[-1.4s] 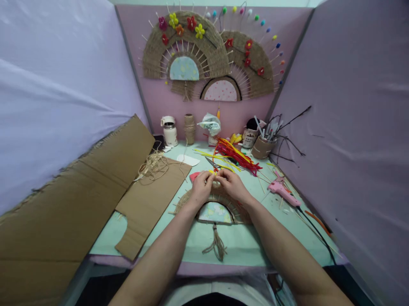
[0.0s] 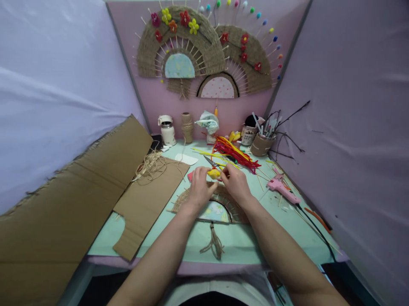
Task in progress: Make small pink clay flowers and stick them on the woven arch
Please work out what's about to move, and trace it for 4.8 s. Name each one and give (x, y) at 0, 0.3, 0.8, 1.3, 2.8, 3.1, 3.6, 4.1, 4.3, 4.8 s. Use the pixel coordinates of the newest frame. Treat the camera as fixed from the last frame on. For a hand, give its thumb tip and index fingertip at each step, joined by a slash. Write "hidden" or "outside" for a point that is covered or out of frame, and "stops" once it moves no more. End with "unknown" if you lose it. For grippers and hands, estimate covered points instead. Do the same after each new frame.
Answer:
yellow clay in plastic bag: (214, 173) (210, 178) (208, 178) (208, 179) (212, 182) (209, 186) stops
left hand: (214, 182)/(212, 173) (214, 181)/(215, 171) (211, 179)/(214, 170) (210, 180)/(215, 173) (219, 190)/(214, 173) (212, 171)/(214, 180) (212, 174)/(210, 173) (200, 165)/(204, 177) (208, 169)/(207, 170) (206, 170)/(202, 165)
right hand: (222, 172)/(222, 176) (218, 173)/(219, 176) (215, 175)/(210, 173) (217, 177)/(211, 176) (217, 172)/(216, 173) (214, 174)/(210, 175) (216, 172)/(212, 170) stops

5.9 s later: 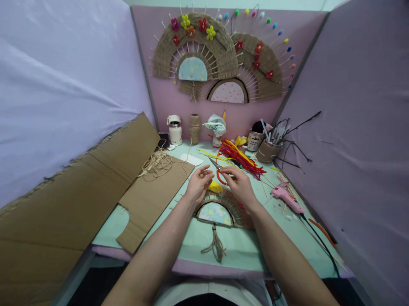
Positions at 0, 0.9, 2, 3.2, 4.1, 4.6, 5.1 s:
tiny yellow clay ball: hidden (212, 178) (244, 198) hidden hidden hidden (243, 204)
left hand: (215, 173)/(209, 166) (214, 172)/(211, 170) (224, 174)/(223, 179) (220, 171)/(223, 178) (220, 171)/(223, 178) (220, 171)/(223, 178) (218, 172)/(216, 173)
right hand: (224, 173)/(219, 173) (221, 176)/(217, 172) (248, 200)/(249, 188) (248, 205)/(242, 197) (250, 211)/(242, 200) (249, 212)/(243, 202) (266, 182)/(265, 169)

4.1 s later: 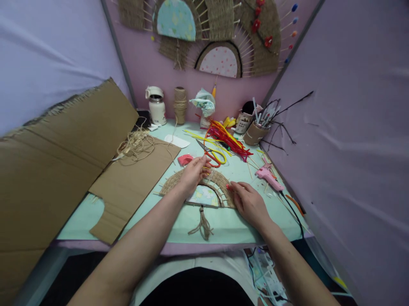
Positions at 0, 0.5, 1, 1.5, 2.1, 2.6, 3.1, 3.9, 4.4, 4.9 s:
yellow clay in plastic bag: (204, 169) (204, 169) (204, 169) (204, 169) (184, 150) (189, 155) (198, 156) (202, 162) (158, 153) (153, 155)
left hand: (208, 153)/(210, 160) (208, 154)/(211, 160) (205, 154)/(203, 156) (200, 159)/(199, 154) (193, 150)/(187, 150) (196, 152)/(191, 154) (203, 159)/(201, 151) (201, 152)/(200, 152) (167, 143)/(162, 143) (186, 158)/(187, 150)
right hand: (236, 192)/(229, 182) (235, 193)/(229, 184) (255, 164)/(255, 150) (227, 149)/(224, 147) (224, 153)/(221, 151) (224, 157)/(221, 153) (220, 151)/(217, 148) (221, 151)/(217, 153) (234, 144)/(229, 147) (232, 145)/(228, 148)

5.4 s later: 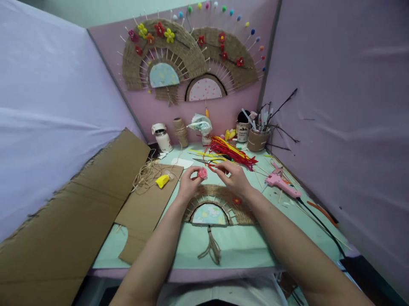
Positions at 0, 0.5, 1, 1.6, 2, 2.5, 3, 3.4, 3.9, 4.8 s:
pink clay in plastic bag: (202, 173) (197, 179) (197, 180) (197, 181) (197, 182) (199, 181) (200, 181) (196, 179) hidden hidden
small pink clay piece: hidden hidden hidden hidden hidden hidden hidden (215, 171) (204, 171) (205, 175)
left hand: (204, 175)/(204, 170) (202, 178)/(206, 176) (204, 178)/(206, 174) (205, 179)/(207, 176) (205, 180)/(208, 175) (206, 179)/(209, 176) (206, 178)/(209, 176) (201, 176)/(202, 174) (206, 173)/(205, 171) (207, 177)/(205, 174)
right hand: (216, 170)/(214, 170) (208, 177)/(209, 173) (210, 177)/(205, 176) (208, 179)/(203, 177) (207, 180)/(204, 178) (208, 179)/(206, 180) (207, 181)/(209, 183) (213, 171)/(215, 173) (208, 179)/(203, 175) (206, 179)/(204, 177)

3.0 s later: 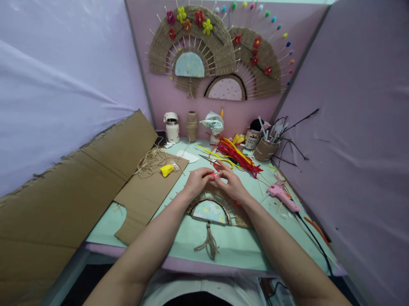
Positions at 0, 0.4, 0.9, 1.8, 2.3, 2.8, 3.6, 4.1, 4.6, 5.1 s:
pink clay in plastic bag: (213, 176) (206, 174) hidden hidden (195, 172) stops
small pink clay piece: hidden (224, 170) (214, 168) (215, 172) (216, 177) (196, 161) (188, 160) (187, 159) (203, 168) (213, 168)
left hand: (213, 175)/(216, 174) (208, 172)/(208, 171) (216, 170)/(214, 168) (217, 174)/(214, 171) (220, 178)/(216, 178) (200, 159)/(196, 162) (189, 161)/(185, 158) (188, 158)/(187, 158) (201, 170)/(203, 166) (215, 173)/(217, 168)
right hand: (215, 178)/(216, 180) (223, 170)/(223, 172) (217, 177)/(212, 172) (215, 176)/(213, 174) (218, 178)/(217, 179) (227, 168)/(227, 170) (201, 171)/(197, 172) (206, 172)/(200, 167) (218, 174)/(211, 171) (220, 173)/(216, 170)

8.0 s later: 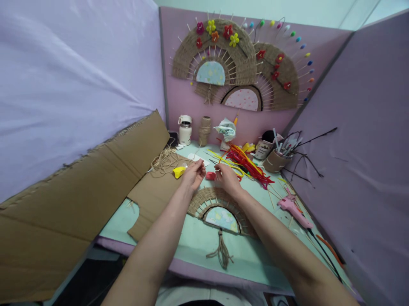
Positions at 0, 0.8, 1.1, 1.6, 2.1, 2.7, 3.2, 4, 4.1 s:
left hand: (204, 161)/(202, 161) (217, 177)/(215, 173) (212, 169)/(210, 176) (215, 169)/(220, 168) (205, 165)/(221, 164) (202, 165)/(220, 165) (197, 165)/(215, 164) stops
right hand: (218, 171)/(214, 169) (231, 181)/(227, 181) (229, 183)/(225, 183) (232, 183)/(228, 180) (217, 192)/(223, 170) (213, 199)/(217, 174) (211, 204)/(215, 175) (209, 207)/(214, 177) (209, 207)/(214, 177)

